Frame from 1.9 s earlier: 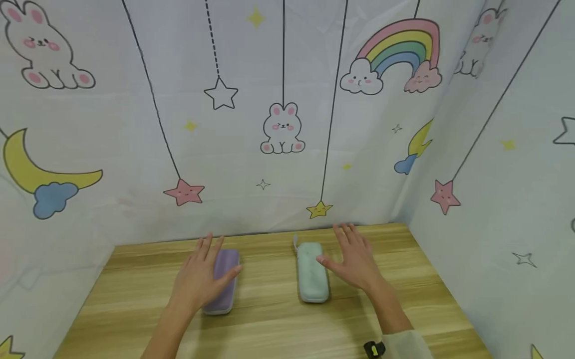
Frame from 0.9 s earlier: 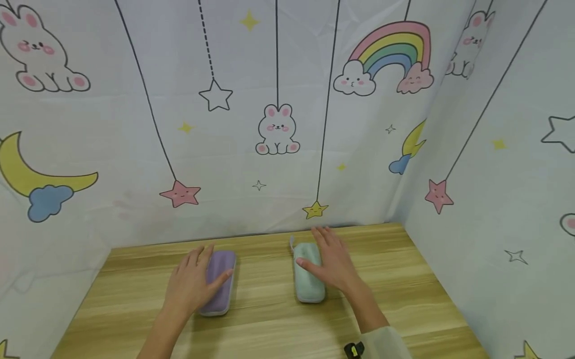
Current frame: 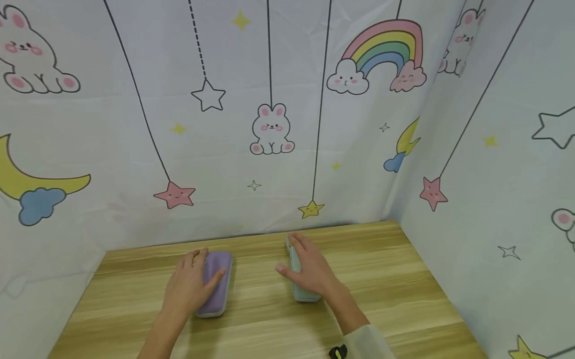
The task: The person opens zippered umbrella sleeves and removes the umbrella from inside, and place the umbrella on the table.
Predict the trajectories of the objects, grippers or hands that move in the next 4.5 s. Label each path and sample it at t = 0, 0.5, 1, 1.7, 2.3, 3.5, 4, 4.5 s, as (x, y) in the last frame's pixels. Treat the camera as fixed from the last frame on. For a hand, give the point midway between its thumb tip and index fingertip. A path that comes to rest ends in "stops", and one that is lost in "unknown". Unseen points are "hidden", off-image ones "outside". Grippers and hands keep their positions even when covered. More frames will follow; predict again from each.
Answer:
left hand: (212, 258) (211, 258) (205, 260) (202, 260) (200, 266) (204, 274) stops
right hand: (279, 248) (270, 251) (260, 254) (246, 260) (236, 269) (219, 283) stops

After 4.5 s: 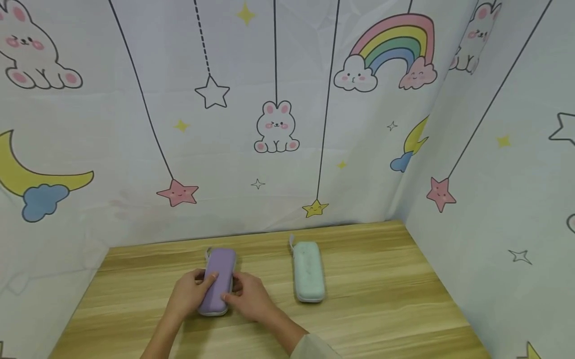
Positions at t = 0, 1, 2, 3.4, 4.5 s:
purple zippered umbrella case: (217, 281) (222, 277) (229, 278) (237, 275) (238, 276)
left hand: (209, 271) (216, 262) (223, 263) (235, 268) (238, 271)
right hand: (223, 281) (232, 269) (239, 264) (241, 254) (241, 262)

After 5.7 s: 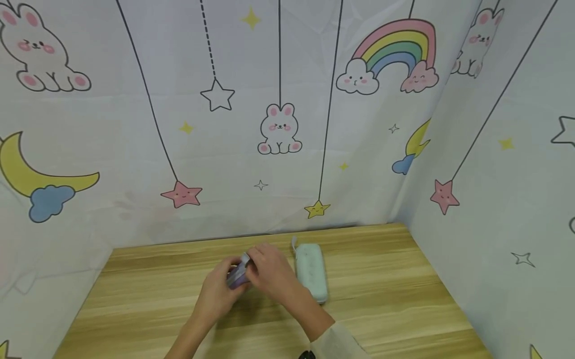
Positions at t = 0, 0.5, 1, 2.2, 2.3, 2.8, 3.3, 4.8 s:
right hand: (245, 259) (245, 260) (248, 262) (251, 256) (251, 256) (251, 256) (251, 255) (256, 252)

